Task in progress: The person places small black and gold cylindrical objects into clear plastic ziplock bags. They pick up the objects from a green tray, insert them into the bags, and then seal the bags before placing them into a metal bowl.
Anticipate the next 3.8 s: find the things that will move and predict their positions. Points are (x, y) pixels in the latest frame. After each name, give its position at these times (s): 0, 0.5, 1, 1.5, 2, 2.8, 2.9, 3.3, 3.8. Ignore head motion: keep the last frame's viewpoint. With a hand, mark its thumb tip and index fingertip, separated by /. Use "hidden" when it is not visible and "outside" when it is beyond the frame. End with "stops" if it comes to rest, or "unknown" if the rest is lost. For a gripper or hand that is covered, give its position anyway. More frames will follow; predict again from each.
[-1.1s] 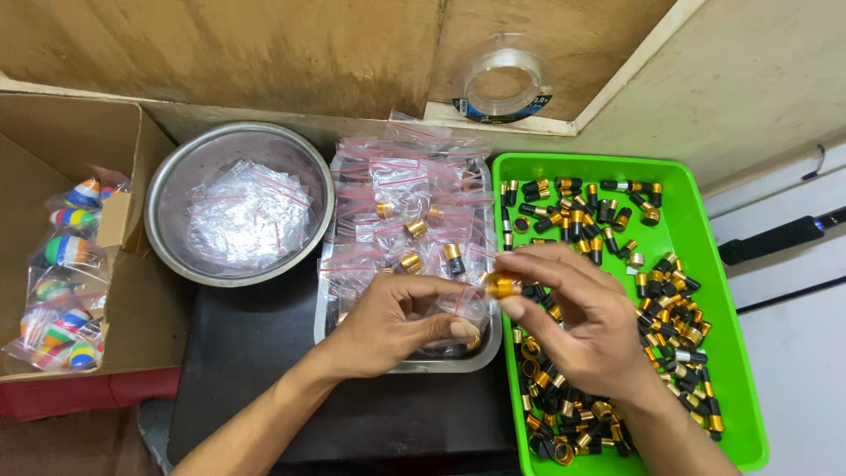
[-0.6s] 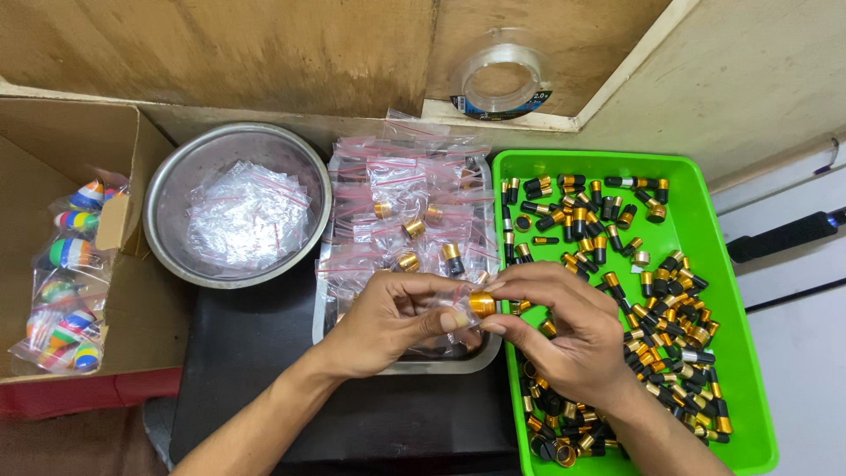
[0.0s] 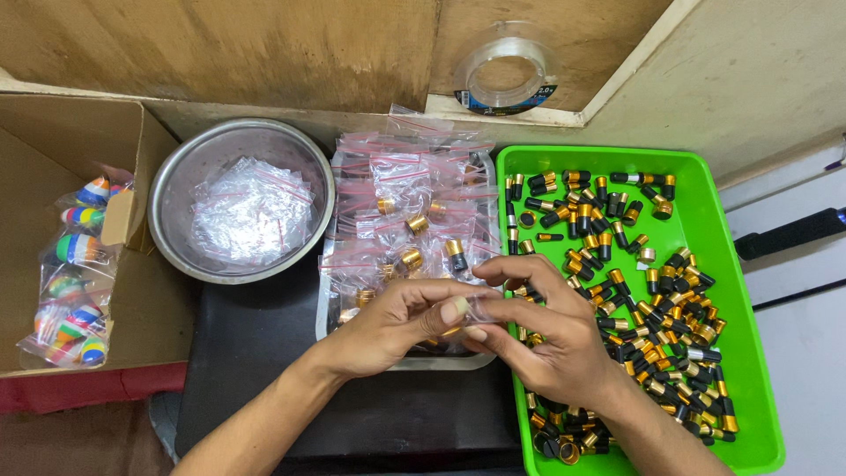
gold and black cylindrical cap: (453, 332) (456, 326) (459, 319) (461, 315) (471, 318) (450, 317) (447, 313) (377, 251) (420, 262)
small clear ziplock bag: (465, 319) (469, 312) (467, 310) (472, 306) (474, 311) (458, 309) (456, 307) (377, 232) (423, 251)
left hand: (460, 308)/(496, 298) (476, 326)/(503, 317) (466, 304)/(473, 291) (461, 295)/(464, 293) (468, 302)/(479, 294) (450, 292)/(455, 288) (444, 288)/(451, 285) (344, 204)/(348, 200) (406, 236)/(401, 202)
right hand: (475, 327)/(470, 307) (503, 308)/(494, 301) (496, 310)/(502, 274) (498, 299)/(502, 270) (490, 307)/(491, 302) (493, 306)/(500, 308) (491, 302)/(499, 307) (509, 286)/(511, 294) (487, 295)/(487, 298)

